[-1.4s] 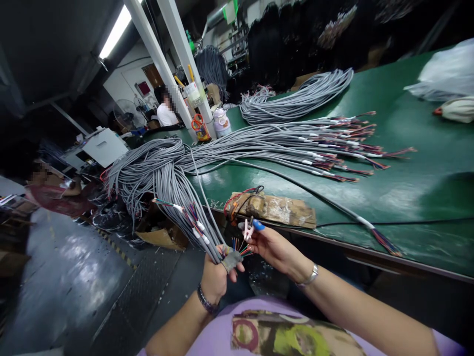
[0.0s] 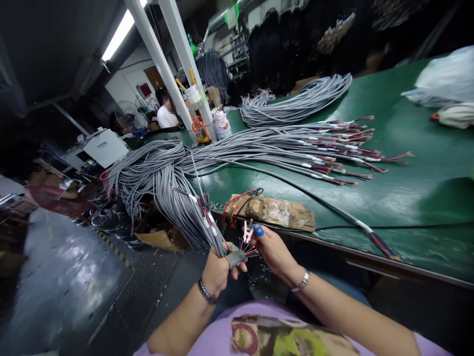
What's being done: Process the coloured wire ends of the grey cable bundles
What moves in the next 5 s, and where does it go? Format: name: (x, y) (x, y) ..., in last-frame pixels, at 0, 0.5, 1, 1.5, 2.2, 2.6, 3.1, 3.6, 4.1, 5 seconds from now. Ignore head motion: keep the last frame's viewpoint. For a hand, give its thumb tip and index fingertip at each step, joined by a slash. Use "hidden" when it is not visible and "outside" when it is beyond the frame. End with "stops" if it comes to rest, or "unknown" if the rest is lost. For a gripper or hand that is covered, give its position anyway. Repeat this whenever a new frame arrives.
bunch of grey cables with coloured wire ends: (213, 233) (216, 233) (209, 241) (228, 245) (211, 245) (205, 246) (203, 249) (207, 241) (213, 238) (209, 247)
left hand: (245, 250)/(242, 259) (246, 250)/(242, 259) (241, 254)/(237, 263) (254, 265)/(246, 273) (241, 253)/(242, 260) (236, 251)/(239, 258) (233, 253)/(235, 258) (243, 250)/(244, 257) (247, 249)/(247, 258) (243, 252)/(245, 259)
right hand: (254, 225)/(250, 236) (253, 224)/(244, 228) (256, 226)/(242, 234) (244, 257)/(246, 262) (242, 249)/(242, 253) (242, 250)/(242, 251) (243, 256)/(246, 259) (254, 227)/(245, 237) (254, 224)/(243, 227) (255, 224)/(244, 232)

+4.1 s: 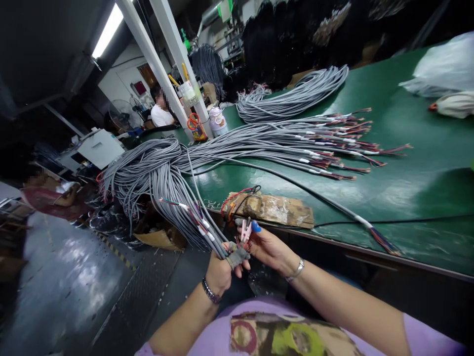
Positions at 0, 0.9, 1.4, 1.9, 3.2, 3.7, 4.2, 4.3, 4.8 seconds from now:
bunch of grey cables with coloured wire ends: (211, 238) (207, 247) (211, 244) (208, 250) (209, 244) (217, 238) (208, 247) (210, 246) (207, 248)

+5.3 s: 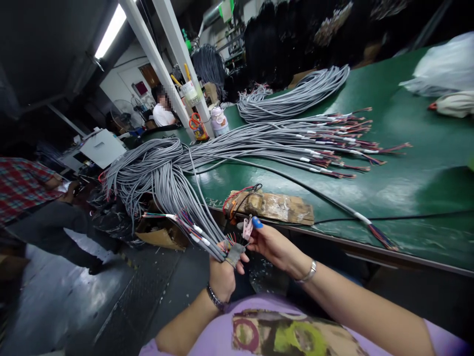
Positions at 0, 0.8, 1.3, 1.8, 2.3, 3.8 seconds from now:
bunch of grey cables with coloured wire ends: (207, 243) (211, 247) (217, 247) (214, 240) (220, 238) (209, 248)
left hand: (238, 246)/(240, 251) (242, 250)/(244, 256) (249, 255)/(248, 261) (245, 245)/(245, 252) (249, 246)/(248, 253) (241, 252)/(241, 258)
right hand: (253, 219)/(247, 230) (254, 242)/(249, 248) (246, 247)/(248, 253) (254, 218)/(246, 228) (252, 217)/(240, 224) (245, 249)/(248, 252)

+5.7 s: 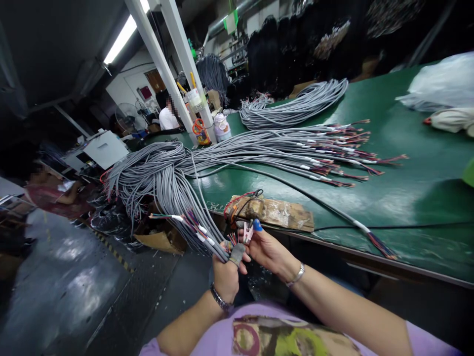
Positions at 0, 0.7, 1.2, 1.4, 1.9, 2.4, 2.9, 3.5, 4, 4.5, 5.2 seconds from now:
bunch of grey cables with coloured wire ends: (210, 243) (207, 251) (196, 254) (200, 254) (196, 260) (191, 262) (205, 266) (236, 256) (222, 249) (219, 247) (228, 243)
left hand: (242, 244)/(243, 251) (238, 252)/(238, 259) (233, 264)/(228, 245) (238, 276)/(227, 242) (238, 289)/(226, 244) (230, 274)/(223, 246) (242, 279)/(245, 262) (259, 285)/(254, 286) (250, 265)/(243, 265) (245, 269)/(246, 275) (254, 266)/(251, 269)

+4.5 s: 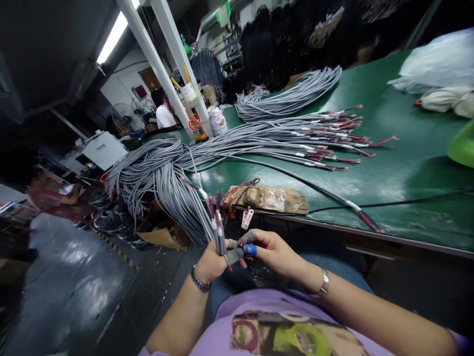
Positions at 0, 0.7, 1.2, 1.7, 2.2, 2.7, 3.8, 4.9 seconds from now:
bunch of grey cables with coloured wire ends: (218, 233) (227, 228) (211, 229) (213, 226) (221, 228) (226, 229) (226, 230) (221, 217)
left hand: (244, 252)/(245, 258) (252, 248)/(249, 252) (241, 238)/(238, 243) (242, 239)/(239, 244) (247, 243)/(242, 250) (247, 247)/(244, 252) (247, 246)/(244, 252) (250, 234)/(244, 242)
right hand: (244, 248)/(243, 250) (249, 242)/(252, 243) (245, 242)/(245, 244) (246, 240)/(250, 246) (247, 241)/(245, 241) (242, 239)/(246, 244) (241, 238)/(246, 243) (251, 209)/(243, 219)

